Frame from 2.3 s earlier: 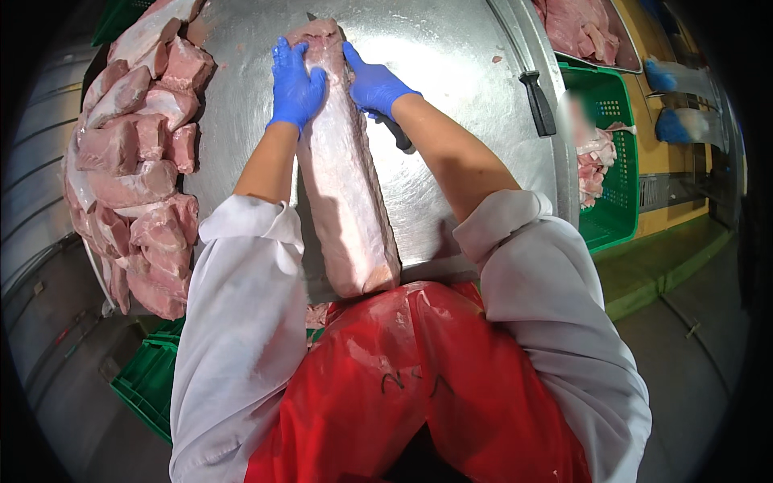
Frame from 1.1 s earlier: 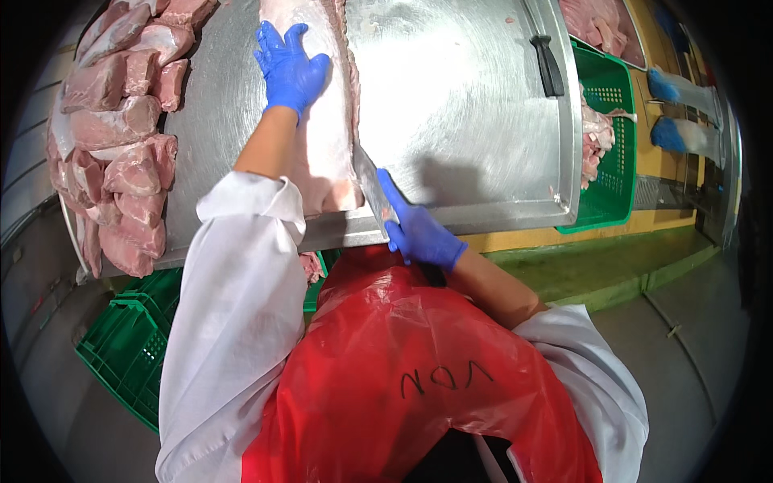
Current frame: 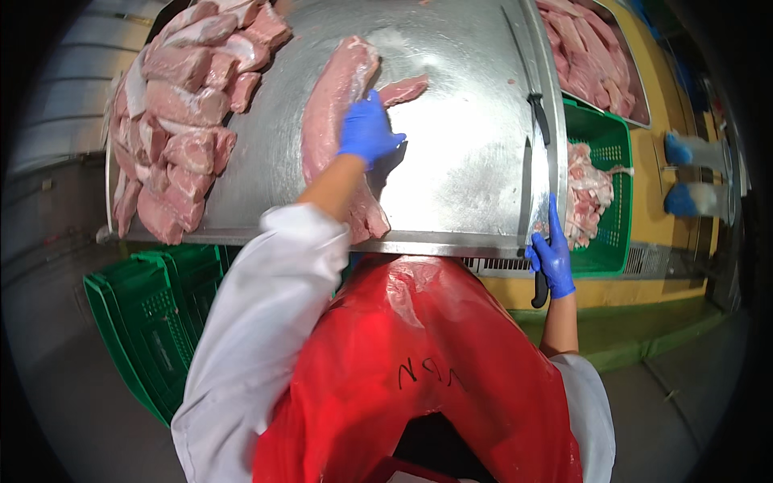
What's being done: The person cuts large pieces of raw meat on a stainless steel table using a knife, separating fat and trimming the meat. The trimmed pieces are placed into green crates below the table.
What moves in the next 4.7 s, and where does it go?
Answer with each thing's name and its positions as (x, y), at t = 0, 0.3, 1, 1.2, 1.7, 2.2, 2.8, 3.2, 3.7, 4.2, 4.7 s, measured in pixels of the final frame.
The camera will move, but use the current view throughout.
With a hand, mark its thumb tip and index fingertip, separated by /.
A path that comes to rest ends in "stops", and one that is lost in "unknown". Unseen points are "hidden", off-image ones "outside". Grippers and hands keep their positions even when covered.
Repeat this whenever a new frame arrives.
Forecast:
large black-handled knife: (540, 211) (515, 171) (374, 214) (341, 213) (338, 243) (320, 240) (332, 67) (426, 70) (433, 113) (403, 132) (425, 176)
long pork loin: (335, 133) (329, 144) (329, 144) (329, 144) (329, 144) (329, 144) (333, 142) (329, 118) (327, 111) stops
long strip of lean meat: (401, 93) (363, 135) (200, 183) (192, 198) (192, 290) (172, 364) hidden hidden hidden hidden hidden
left hand: (381, 123)/(362, 101) (359, 136)/(362, 136) (168, 164)/(178, 161) (153, 165)/(159, 171) (100, 323)/(101, 291) (120, 383)/(110, 371) (333, 215)/(327, 177) (313, 163)/(310, 146) (414, 150)/(403, 143) (398, 154)/(394, 152) (392, 164)/(391, 163)
right hand: (534, 234)/(551, 198) (513, 193)/(524, 153) (381, 215)/(345, 197) (360, 218)/(330, 201) (353, 242)/(324, 228) (327, 240)/(300, 223) (342, 72)/(317, 56) (421, 80)/(420, 46) (431, 126)/(433, 92) (436, 151)/(416, 121) (442, 191)/(425, 159)

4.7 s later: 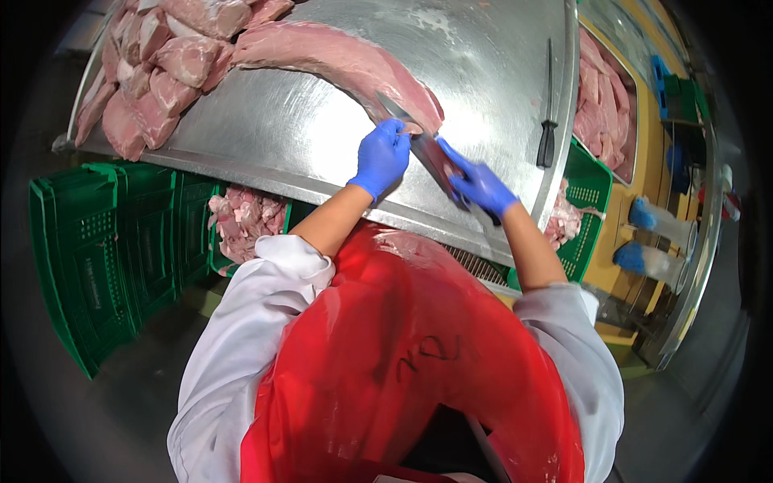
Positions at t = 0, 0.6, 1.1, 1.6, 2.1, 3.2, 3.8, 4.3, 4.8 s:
large black-handled knife: (435, 157) (406, 104) (402, 89) (347, 115) (477, 160) (515, 224) (442, 85) (407, 142) (383, 68)
long pork loin: (348, 60) (348, 60) (348, 60) (348, 60) (353, 69) (366, 91) (318, 97) (333, 98) (317, 98)
thin meat sliver: (408, 128) (410, 120) (406, 87) (235, 128) hidden hidden hidden hidden hidden
long strip of pork fat: hidden hidden hidden hidden hidden hidden hidden (397, 50) (427, 55)
left hand: (410, 134)/(407, 133) (421, 124)/(417, 119) (425, 82)/(424, 79) (203, 144)/(202, 150) (335, 69)/(348, 38) (426, 66)/(426, 55) (405, 70)/(394, 62) (411, 46)/(399, 41) (428, 56)/(417, 52)
right hand: (447, 177)/(440, 142) (423, 158)/(420, 126) (409, 151)/(411, 143) (359, 141)/(363, 102) (458, 180)/(498, 158) (498, 236)/(530, 223) (438, 104)/(452, 73) (407, 135)/(419, 94) (372, 117)/(372, 104)

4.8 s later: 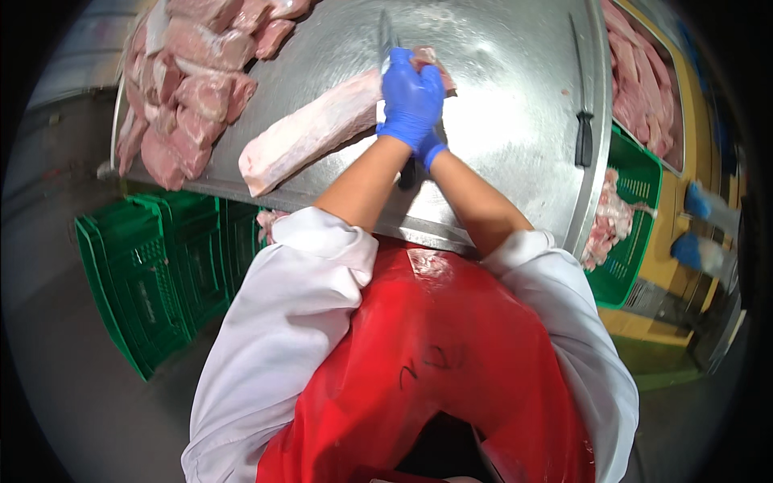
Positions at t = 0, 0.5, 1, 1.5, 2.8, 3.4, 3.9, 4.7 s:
large black-handled knife: (389, 78) (371, 163) (329, 109) (301, 197) (244, 198) (488, 242) (524, 160) (507, 141)
long strip of pork fat: (420, 60) (388, 75) (363, 98) (328, 132) (165, 184) (407, 132) (417, 148) (419, 175)
left hand: (421, 62)/(409, 60) (432, 66)/(416, 63) (431, 73)/(411, 67) (425, 97)/(395, 98) unknown
right hand: (388, 132)/(387, 117) (365, 169)/(374, 147) (327, 155)/(342, 116) (295, 204)/(306, 163) (244, 200)/(246, 174) (504, 265)/(490, 214) (518, 172)/(542, 143) (504, 157)/(521, 124)

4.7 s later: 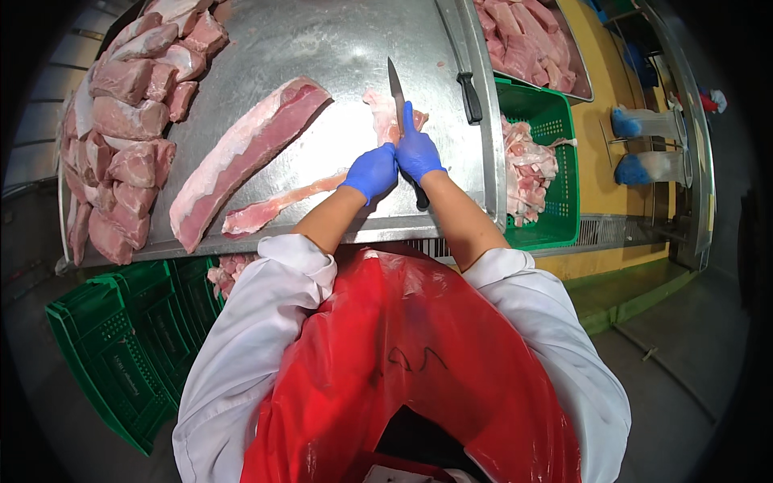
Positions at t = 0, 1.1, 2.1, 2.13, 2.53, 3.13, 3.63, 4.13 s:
large black-handled knife: (403, 127) (386, 168) (343, 150) (346, 150) (401, 176) (516, 202) (335, 88) (324, 88)
long strip of pork fat: (332, 184) (311, 177) (329, 195) (325, 189) (544, 184) hidden hidden hidden
left hand: (391, 156)/(386, 152) (335, 185)/(317, 164) (340, 192)/(341, 199) (333, 181)/(335, 193) (694, 130)/(669, 147) (369, 153)/(368, 138) (208, 254)/(211, 241) (187, 253)/(182, 243)
right hand: (404, 143)/(412, 108) (410, 191)/(395, 151) (374, 163)/(340, 140) (383, 165)/(347, 141) (418, 201)/(411, 161) (505, 218)/(533, 193) (329, 95)/(342, 63) (319, 99)/(333, 70)

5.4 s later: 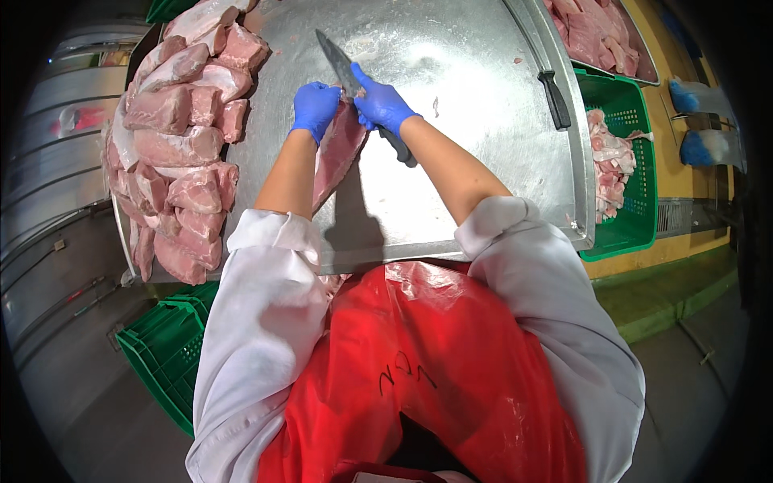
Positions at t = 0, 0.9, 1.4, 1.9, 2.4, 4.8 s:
large black-handled knife: (356, 91) (364, 175) (346, 164) (331, 180) (319, 215) (254, 259)
long pork loin: (335, 157) (306, 172) stops
long strip of pork fat: hidden (323, 93) (324, 92) (302, 95) (290, 116) hidden
left hand: (335, 89)/(331, 98) (311, 69)/(315, 73) (306, 69)/(305, 72) (262, 69)/(259, 73) (236, 66)/(231, 77) unknown
right hand: (360, 103)/(358, 70) (366, 182)/(355, 148) (344, 168)/(337, 136) (336, 191)/(324, 154) (331, 229)/(316, 192) (263, 267)/(251, 234)

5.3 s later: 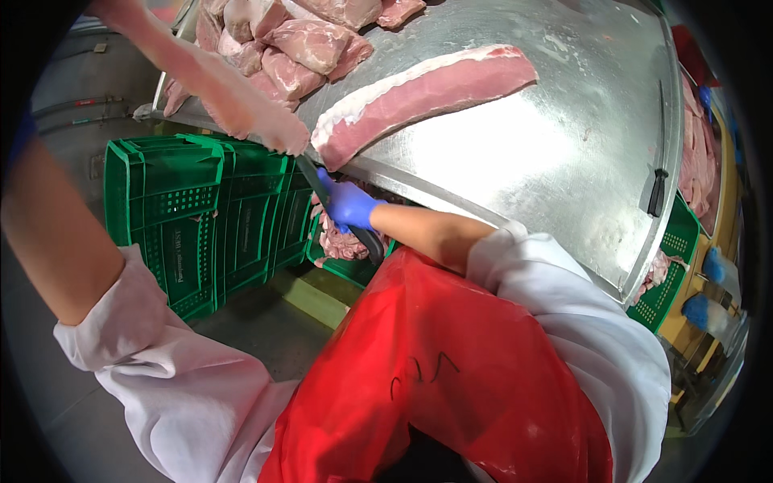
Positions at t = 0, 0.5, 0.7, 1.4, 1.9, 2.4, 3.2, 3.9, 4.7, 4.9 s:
large black-handled knife: (330, 199) (493, 217) (589, 269) (527, 150) (617, 251) (604, 348) (596, 249) (587, 124) (565, 104) (568, 145)
long pork loin: (417, 93) (417, 93) (417, 93) (417, 93) (417, 93) (417, 93) (417, 93) (475, 146) (483, 142) (480, 138)
long strip of pork fat: hidden (643, 26) (544, 110) (583, 139) (586, 135) (577, 152) (677, 278) hidden hidden hidden
right hand: (327, 200)/(319, 166) (511, 238)/(491, 194) (592, 286)/(591, 243) (537, 178)/(527, 144) (607, 270)/(632, 246) (585, 359)/(611, 353) (582, 276)/(601, 251) (581, 128)/(597, 99) (563, 116)/(564, 87) (569, 154)/(570, 118)

